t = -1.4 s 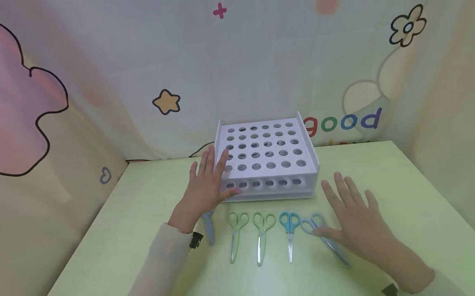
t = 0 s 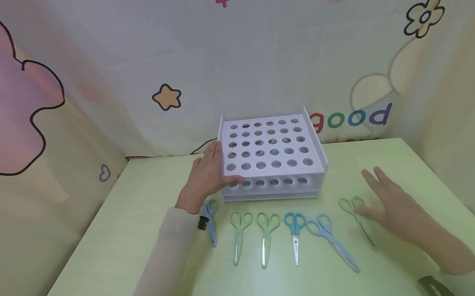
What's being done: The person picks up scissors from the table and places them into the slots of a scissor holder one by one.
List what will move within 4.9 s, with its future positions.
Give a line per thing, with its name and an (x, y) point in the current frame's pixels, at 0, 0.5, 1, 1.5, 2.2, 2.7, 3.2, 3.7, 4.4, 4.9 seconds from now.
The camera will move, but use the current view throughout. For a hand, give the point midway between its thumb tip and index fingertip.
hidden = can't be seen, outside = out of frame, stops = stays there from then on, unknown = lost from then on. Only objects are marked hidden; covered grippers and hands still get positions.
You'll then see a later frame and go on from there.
light green scissors: (358, 218) (358, 218) (359, 220) (359, 220) (358, 212) (366, 193) (369, 199) (364, 176) (345, 158) (341, 140)
right hand: (353, 186) (357, 189) (354, 200) (359, 206) (369, 204) (373, 182) (370, 177) (366, 162) (353, 145) (356, 131)

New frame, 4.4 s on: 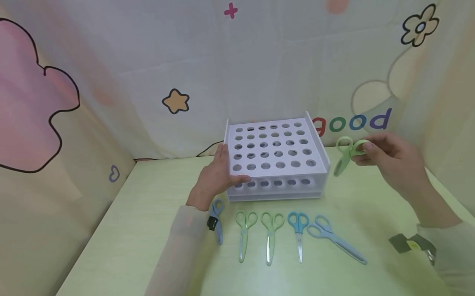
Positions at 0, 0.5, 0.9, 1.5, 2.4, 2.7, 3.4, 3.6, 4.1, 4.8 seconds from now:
light green scissors: (346, 156) (342, 140) (328, 146) (317, 152) (307, 165) stops
light blue scissors: (335, 238) (335, 238) (335, 238) (335, 238) (335, 238) (335, 238) (333, 238) (334, 239) (336, 232) (334, 221)
right hand: (354, 146) (356, 132) (341, 138) (329, 143) (331, 158) (325, 191) (329, 213) (332, 214) (337, 207) (336, 197)

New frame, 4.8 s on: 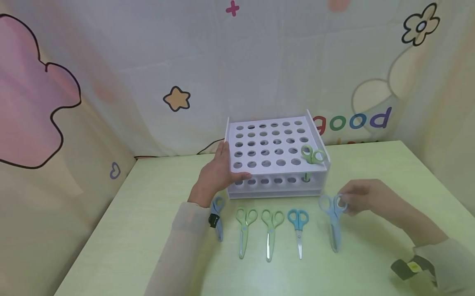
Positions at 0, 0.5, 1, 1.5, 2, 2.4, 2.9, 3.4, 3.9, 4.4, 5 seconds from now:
light blue scissors: (334, 219) (326, 194) (318, 176) (310, 157) (300, 151) (295, 150) (290, 153) (286, 158) stops
right hand: (335, 195) (335, 176) (332, 162) (327, 150) (316, 147) (311, 149) (303, 152) (297, 156) (294, 159) (296, 158) (296, 156)

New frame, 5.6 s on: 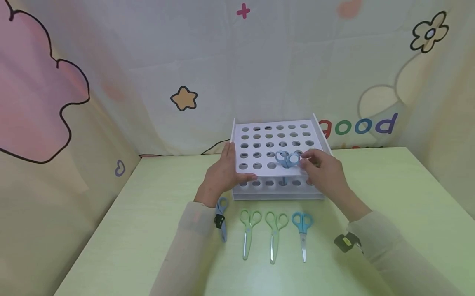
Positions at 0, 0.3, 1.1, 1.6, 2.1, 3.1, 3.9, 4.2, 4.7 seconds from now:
teal-handled scissors with metal blades: (302, 234) (302, 234) (302, 234) (302, 234) (296, 235) (301, 227) (305, 218) (311, 210) (317, 207)
right hand: (300, 160) (305, 170) (309, 207) (302, 215) (303, 222) (308, 209) (313, 197) (316, 197) (322, 194)

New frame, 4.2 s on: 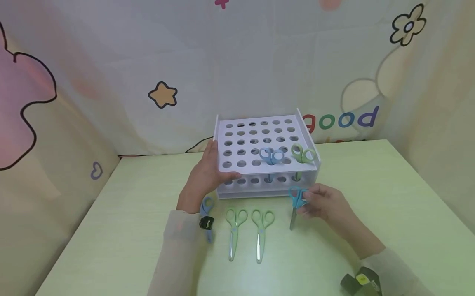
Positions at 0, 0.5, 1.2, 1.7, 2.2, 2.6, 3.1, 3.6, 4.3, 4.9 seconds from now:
teal-handled scissors with metal blades: (295, 207) (301, 205) (282, 166) (257, 151) (244, 149) (243, 157) (243, 162) stops
right hand: (301, 193) (307, 191) (288, 151) (265, 139) (251, 139) (249, 148) (249, 155) (247, 155) (250, 160) (264, 176)

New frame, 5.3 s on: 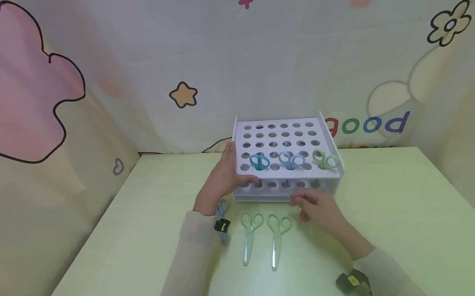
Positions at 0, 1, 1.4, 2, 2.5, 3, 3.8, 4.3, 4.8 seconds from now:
light green scissors: (278, 238) (278, 238) (278, 238) (278, 239) (275, 237) (278, 224) (294, 214) (298, 209) (304, 205)
right hand: (291, 196) (289, 208) (289, 209) (284, 216) (286, 223) (289, 211) (297, 192) (301, 188) (307, 185)

